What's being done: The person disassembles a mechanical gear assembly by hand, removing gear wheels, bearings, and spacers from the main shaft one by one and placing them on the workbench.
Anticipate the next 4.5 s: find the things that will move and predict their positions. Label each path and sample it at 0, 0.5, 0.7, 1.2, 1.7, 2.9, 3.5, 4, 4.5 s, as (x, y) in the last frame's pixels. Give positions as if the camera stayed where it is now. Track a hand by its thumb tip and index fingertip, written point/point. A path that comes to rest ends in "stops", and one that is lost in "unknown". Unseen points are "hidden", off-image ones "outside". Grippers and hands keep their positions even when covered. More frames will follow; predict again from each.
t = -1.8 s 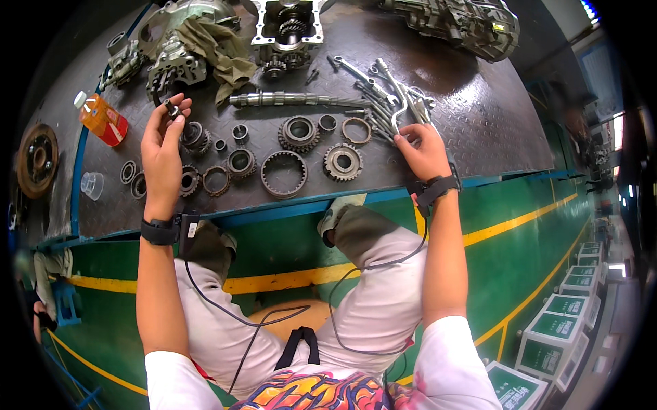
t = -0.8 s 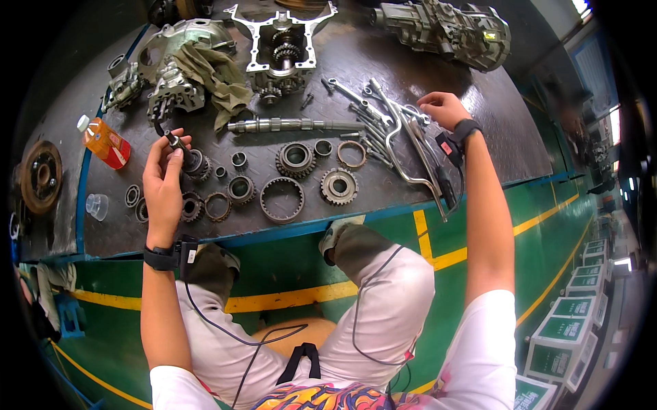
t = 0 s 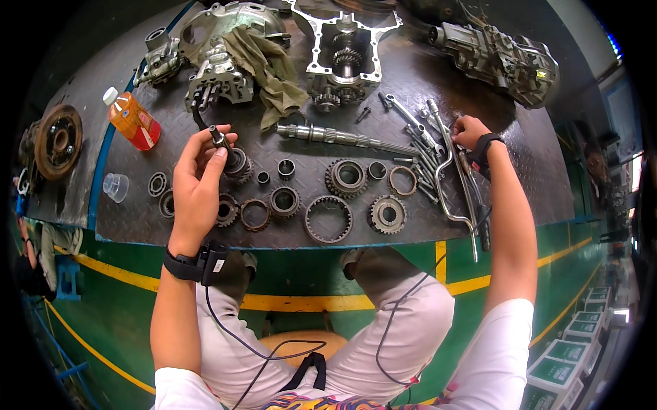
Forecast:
L-shaped socket wrench: hidden (462, 98) (428, 92) (402, 111) stops
chrome speed brace handle: (439, 174) (439, 174) (439, 174) (439, 174) (439, 174) (436, 167) (439, 165) (472, 161) (470, 164)
left hand: (221, 149)/(226, 129) (221, 151)/(228, 128) (224, 147)/(231, 126) (226, 147)/(232, 127) (217, 149)/(221, 119) (210, 149)/(206, 113) stops
right hand: (454, 138)/(457, 134) (483, 116)/(481, 110) (442, 109)/(443, 104) (418, 106)/(421, 101) (478, 135)/(467, 121) (431, 186)/(437, 175) (434, 186)/(440, 175) (481, 173)/(483, 167) (467, 183)/(480, 171)

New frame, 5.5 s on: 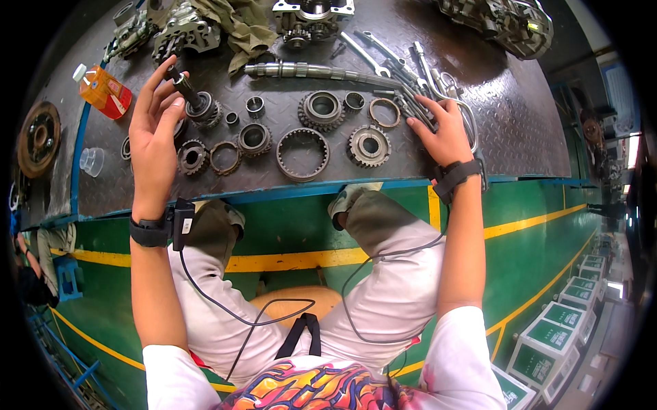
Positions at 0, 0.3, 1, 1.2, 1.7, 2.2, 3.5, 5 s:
bunch of long bolts: (417, 111) (416, 103) (416, 94) (401, 86) (398, 93) hidden hidden hidden
thin bronze synchronizer ring: (384, 113) (384, 113) (384, 113) (384, 113) (384, 113) (384, 113) (385, 131) (357, 146)
right hand: (411, 122)/(418, 98) (412, 111)/(412, 90) (417, 92)/(416, 80) (395, 87)/(389, 70) (392, 98)/(388, 89) (401, 92)/(405, 91) (391, 130)/(380, 120) (371, 168)/(367, 126)

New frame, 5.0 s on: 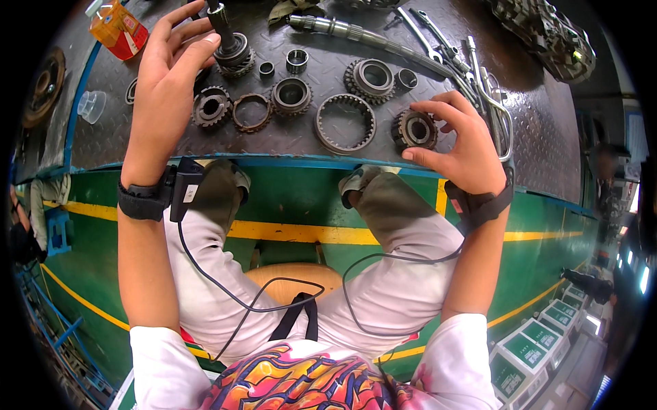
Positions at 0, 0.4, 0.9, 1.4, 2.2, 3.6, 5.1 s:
splined shaft with gear and bearing: hidden (231, 41) (232, 40) (213, 35) stops
silver toothed gear: (415, 131) (415, 132) (416, 131) (428, 123) (452, 118) (450, 125) (450, 125)
short steel bushing: (406, 80) (406, 80) (406, 80) (406, 80) (406, 80) (416, 65) hidden
dark helical gear: (291, 96) (291, 96) (291, 96) (291, 96) (291, 96) (295, 96) (310, 88)
right hand: (413, 154)/(417, 108) (411, 155)/(417, 110) (417, 158)/(420, 105) (420, 152)/(422, 104) (439, 140)/(447, 94) (408, 80)/(405, 61) (371, 143)/(374, 76)

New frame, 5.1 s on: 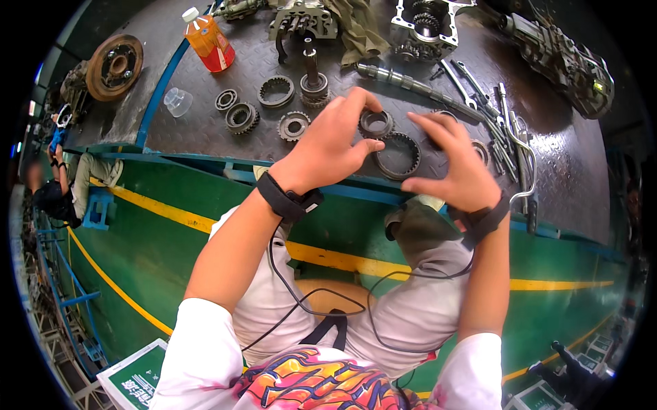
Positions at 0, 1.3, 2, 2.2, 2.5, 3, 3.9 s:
dark helical gear: (376, 123) (363, 131) (368, 137) (366, 137) hidden hidden (369, 136)
toothed bronze synchronizer ring: (329, 136) (329, 136) (329, 136) (329, 136) (329, 136) (328, 135) (366, 127)
notched synchronizer hub gear: (295, 127) (295, 127) (296, 118) (330, 126) (368, 131) (370, 133) (411, 118)
left hand: (374, 143)/(373, 107) (329, 151)/(341, 110) (302, 134)/(302, 97) (335, 145)/(338, 103) (365, 149)/(381, 109) (320, 155)/(333, 118) (373, 125)/(364, 115)
right hand: (419, 171)/(423, 118) (368, 155)/(367, 116) (369, 156)/(371, 123) (370, 158)/(372, 123) (376, 160)/(377, 111) (369, 157)/(365, 111) (401, 140)/(412, 98)

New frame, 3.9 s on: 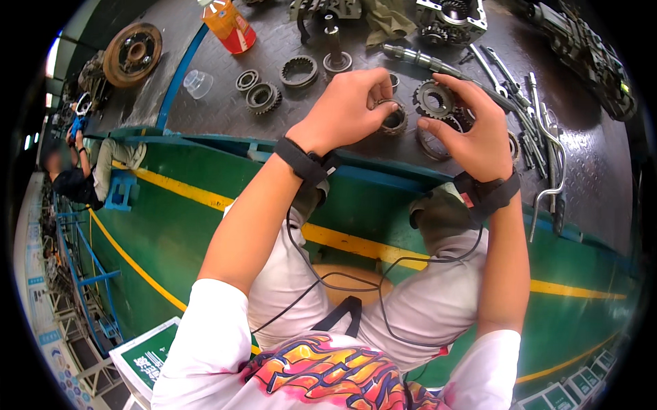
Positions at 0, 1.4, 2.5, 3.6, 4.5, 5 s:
splined shaft with gear and bearing: (336, 54) (336, 54) (336, 54) (323, 51) (385, 98) (386, 101)
dark helical gear: (391, 118) (397, 129) (395, 130) (389, 129) (398, 125) (395, 128)
notched synchronizer hub gear: (434, 99) (384, 119) (382, 121) (394, 120) hidden hidden
left hand: (396, 106)/(386, 96) (378, 139)/(382, 100) (391, 147)/(377, 111) (351, 65)/(330, 46) (379, 130)/(391, 87) (378, 132)/(395, 90)
right hand: (425, 122)/(436, 79) (417, 144)/(398, 87) (414, 143)/(392, 88) (389, 141)/(384, 91) (389, 135)/(397, 78) (388, 142)/(390, 86)

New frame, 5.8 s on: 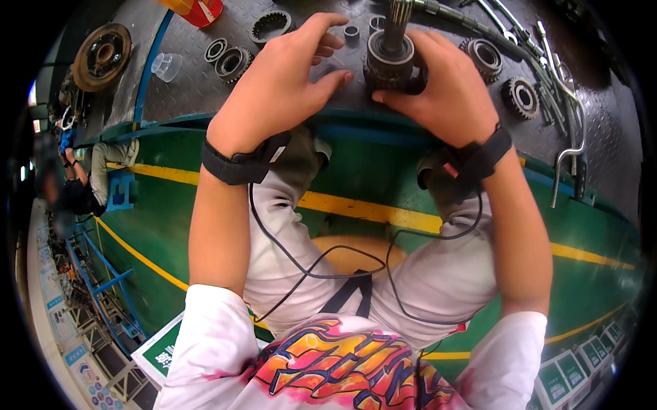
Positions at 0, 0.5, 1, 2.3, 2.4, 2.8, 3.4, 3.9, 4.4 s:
splined shaft with gear and bearing: (391, 47) (407, 20) (365, 34) outside stops
dark helical gear: (388, 79) (390, 49) (350, 60) (317, 21) stops
dark helical gear: (233, 65) (233, 65) (229, 68) (341, 71) stops
internally splined sleeve ring: (271, 28) (271, 28) (271, 28) (271, 28) (271, 28) (276, 35) (346, 61) (340, 61) (341, 64)
left hand: (341, 74)/(351, 21) (259, 46)/(242, 15) (247, 81)/(223, 41) (280, 68)/(278, 46) (268, 62)/(262, 47) (275, 53)/(268, 48) (338, 89)/(341, 72) (327, 96)/(334, 36) (238, 57)/(226, 38)
right hand: (386, 90)/(385, 27) (400, 69)/(409, 29) (375, 81)/(387, 47) (384, 40)/(375, 9) (385, 46)/(377, 16) (439, 75)/(437, 33) (444, 115)/(430, 51) (367, 102)/(341, 35) (357, 96)/(328, 33)

